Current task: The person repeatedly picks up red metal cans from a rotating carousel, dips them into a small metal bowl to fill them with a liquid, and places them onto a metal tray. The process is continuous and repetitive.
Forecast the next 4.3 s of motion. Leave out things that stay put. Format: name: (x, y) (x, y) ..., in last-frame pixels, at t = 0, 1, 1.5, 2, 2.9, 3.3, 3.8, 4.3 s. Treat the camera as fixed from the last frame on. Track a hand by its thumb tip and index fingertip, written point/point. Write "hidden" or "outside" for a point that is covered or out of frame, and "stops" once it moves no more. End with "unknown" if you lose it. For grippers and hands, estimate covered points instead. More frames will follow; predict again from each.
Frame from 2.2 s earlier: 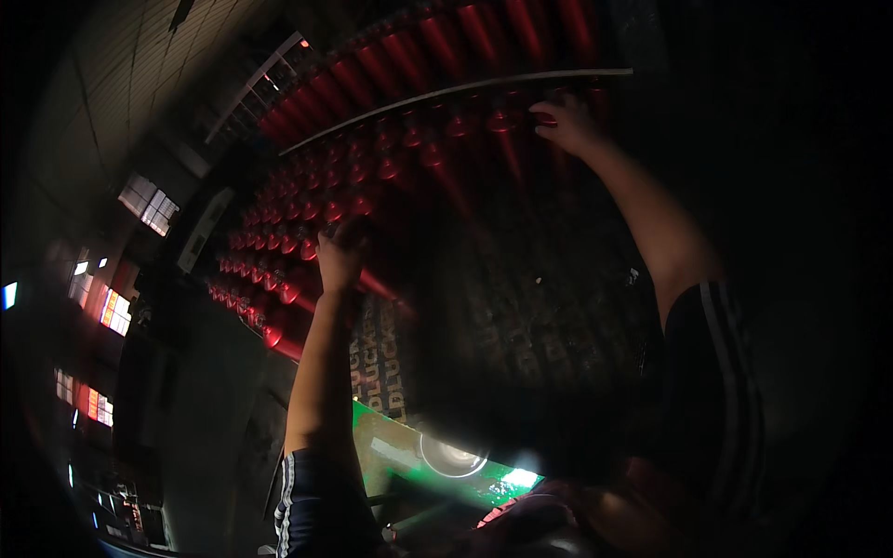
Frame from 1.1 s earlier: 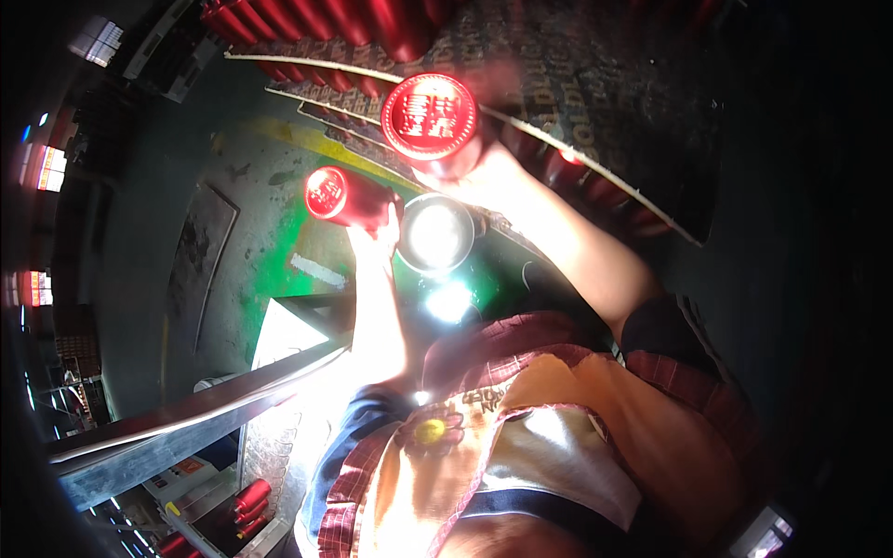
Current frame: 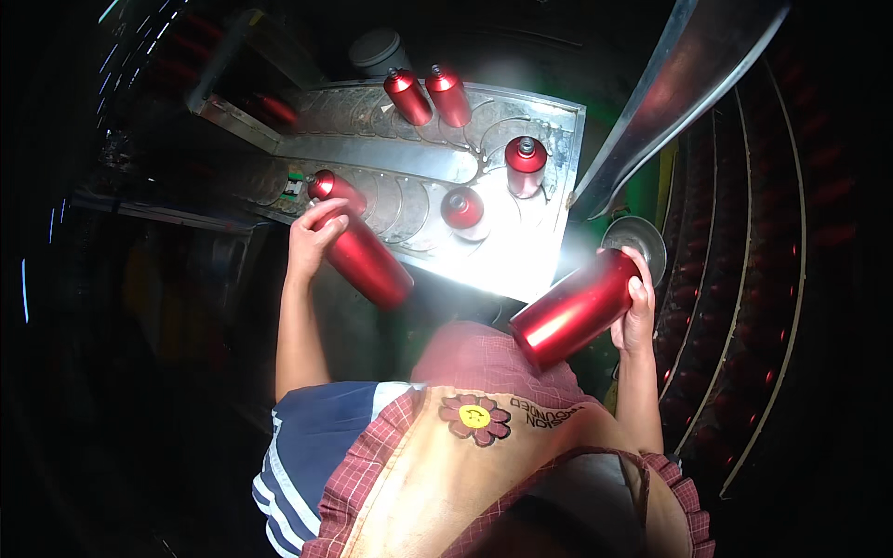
red metal bottle: (363, 261) (402, 210) hidden hidden hidden hidden hidden hidden
red metal bottle: (575, 310) (478, 225) hidden hidden hidden hidden hidden hidden
red metal bottle: hidden hidden (850, 239) (845, 225) (698, 180) (694, 167) (534, 296) (398, 196)
red metal bottle: hidden hidden hidden (848, 369) (775, 233) (759, 231) (690, 319) (456, 192)
left hand: (343, 223)/(344, 206) (472, 202)/(484, 200) (842, 232)/(857, 219) (846, 248)/(859, 235) (696, 176)/(705, 203) (700, 171)/(716, 190) (532, 236)/(548, 242) (401, 188)/(394, 171)
right hand: (633, 282)/(621, 251) (644, 273)/(648, 254) unknown

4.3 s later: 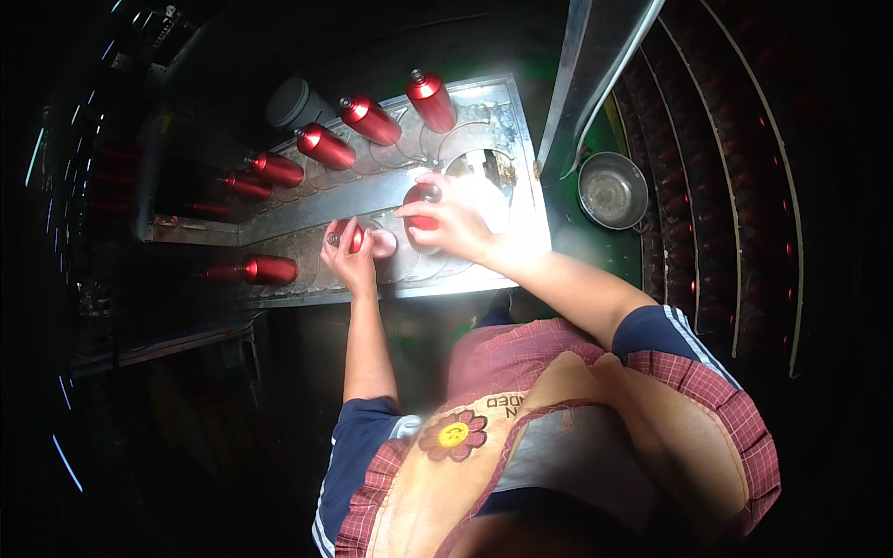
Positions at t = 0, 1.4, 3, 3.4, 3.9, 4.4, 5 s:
red metal bottle: hidden (810, 95) (659, 125) (488, 303) (349, 247) (420, 224) hidden
red metal bottle: hidden (860, 243) (740, 155) (665, 258) (473, 190) (505, 158) hidden
left hand: (368, 234)/(354, 220) (810, 101)/(818, 87) (650, 117)/(679, 127) (453, 252)/(470, 249) (349, 241)/(340, 227) (497, 234)/(505, 229) unknown

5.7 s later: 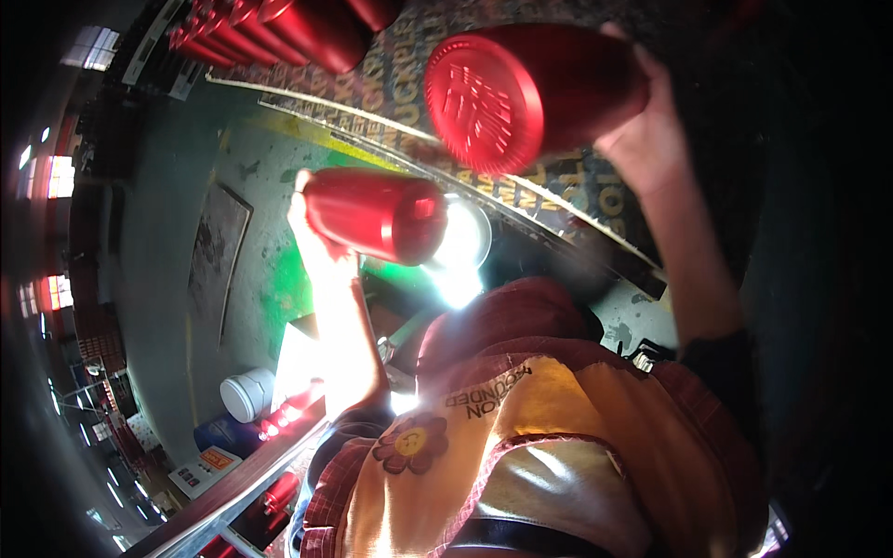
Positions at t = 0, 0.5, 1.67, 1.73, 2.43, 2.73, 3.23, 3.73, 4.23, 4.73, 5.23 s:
red metal bottle: (374, 215) (343, 221) (417, 527) (408, 535) (283, 415) (282, 470) hidden hidden hidden hidden hidden
red metal bottle: (537, 95) (417, 183) (363, 461) (358, 459) (314, 446) (314, 446) hidden hidden hidden hidden hidden
red metal bottle: hidden hidden hidden hidden hidden hidden hidden outside outside outside (388, 247)
red metal bottle: hidden hidden hidden hidden hidden hidden hidden outside outside outside (526, 170)
left hand: (298, 195)/(314, 173) (350, 223)/(370, 208) (377, 534)/(377, 522) (367, 543)/(364, 532) (281, 408)/(271, 404) (254, 463)/(245, 461) (368, 427)/(362, 416) outside outside outside (317, 264)/(317, 232)
right hand: (634, 55)/(599, 31) (431, 176)/(401, 177) (364, 442)/(345, 436) (361, 445)/(344, 441) (448, 429)/(431, 423) (515, 400)/(503, 398) (618, 321)/(607, 316) (703, 103)/(697, 55) outside outside (610, 112)/(556, 109)

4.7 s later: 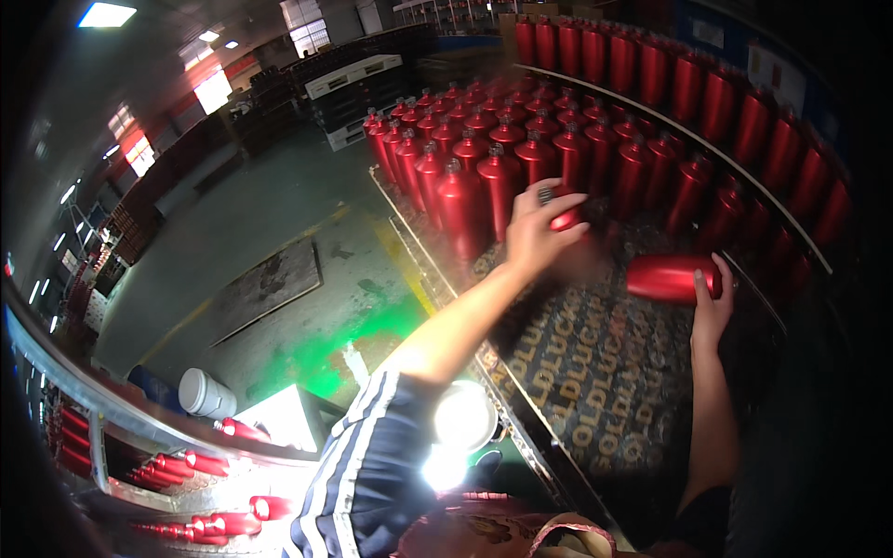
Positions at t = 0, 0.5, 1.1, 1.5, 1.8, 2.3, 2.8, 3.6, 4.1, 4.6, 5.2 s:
red metal bottle: (572, 230) (412, 390) (393, 361) (405, 441) (369, 547) outside outside (192, 539) hidden hidden hidden
red metal bottle: (674, 278) (526, 388) (462, 359) (490, 426) (471, 488) (360, 556) (181, 463) (162, 490) hidden hidden hidden
left hand: (580, 231)/(578, 199) (362, 366)/(374, 347) (395, 364)/(420, 365) (403, 460)/(421, 469) (367, 522)/(386, 528) outside outside (196, 545)/(186, 537) unknown
right hand: (700, 272)/(711, 255) (603, 371)/(570, 357) (474, 359)/(445, 362) (495, 409)/(471, 400) (477, 467)/(448, 468) (373, 523)/(357, 524) (188, 446)/(180, 436) outside/(174, 551) unknown

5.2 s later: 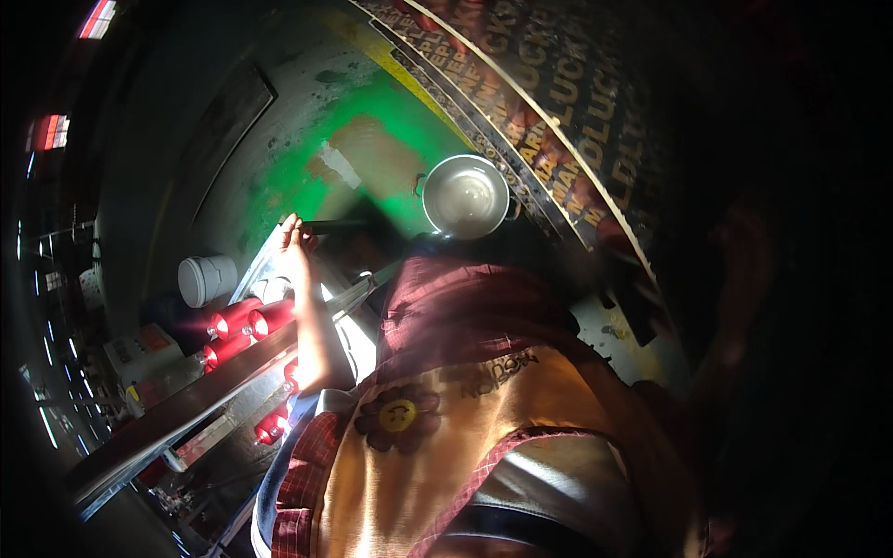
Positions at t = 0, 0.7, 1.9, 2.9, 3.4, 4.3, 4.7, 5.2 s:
red metal bottle: hidden hidden outside outside (434, 129) (409, 178) (297, 303) hidden
red metal bottle: hidden hidden outside (329, 64) (444, 239) (277, 269) (267, 336) hidden
left hand: (296, 224)/(294, 215) (277, 151)/(279, 152) outside outside (439, 127)/(436, 147) (430, 188)/(424, 207) (278, 299)/(277, 308) (326, 212)/(324, 219)
right hand: (726, 232)/(731, 209) (344, 89)/(338, 83) outside (310, 64)/(331, 63) (418, 235)/(436, 212) (253, 293)/(262, 306) (269, 325)/(269, 335) (281, 280)/(281, 281)

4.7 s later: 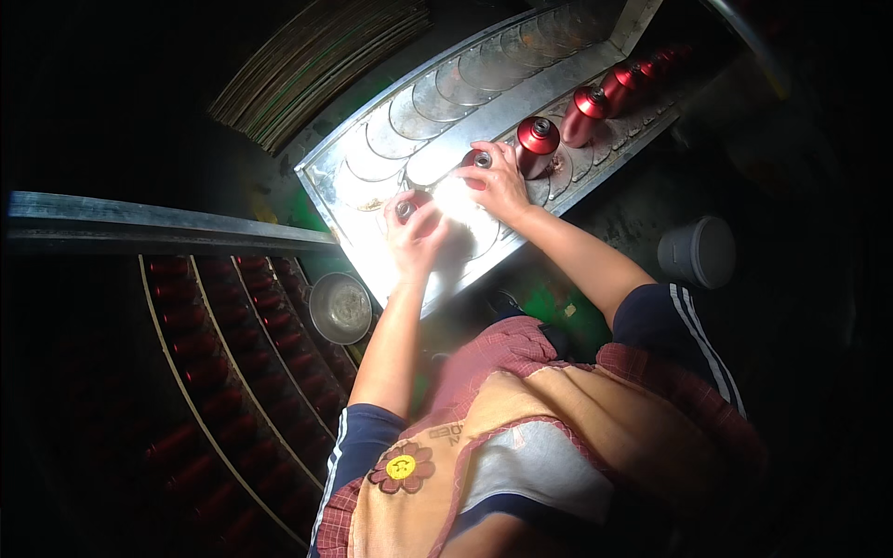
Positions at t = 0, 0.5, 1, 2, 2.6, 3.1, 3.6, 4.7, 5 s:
red metal bottle: hidden hidden (209, 515) (240, 383) (340, 379) (475, 222) hidden hidden hidden
red metal bottle: hidden hidden (190, 482) (219, 329) (439, 298) (519, 192) hidden hidden hidden
red metal bottle: hidden hidden hidden hidden hidden hidden hidden (259, 444) (246, 379)
red metal bottle: hidden hidden hidden hidden hidden hidden (171, 476) (223, 355) (216, 337)
left hand: (442, 222)/(433, 207) (372, 340)/(367, 331) (208, 512)/(191, 512) (240, 386)/(241, 369) (305, 369)/(302, 355) (488, 229)/(491, 211) (245, 517)/(233, 515) (237, 438)/(238, 428) (249, 379)/(251, 366)
right hand: (469, 186)/(457, 171) (444, 249)/(433, 246) (194, 476)/(177, 481) (219, 324)/(218, 338) (449, 275)/(450, 259) (510, 189)/(513, 168) (273, 427)/(256, 424) (228, 330)/(234, 341) (227, 315)/(223, 335)

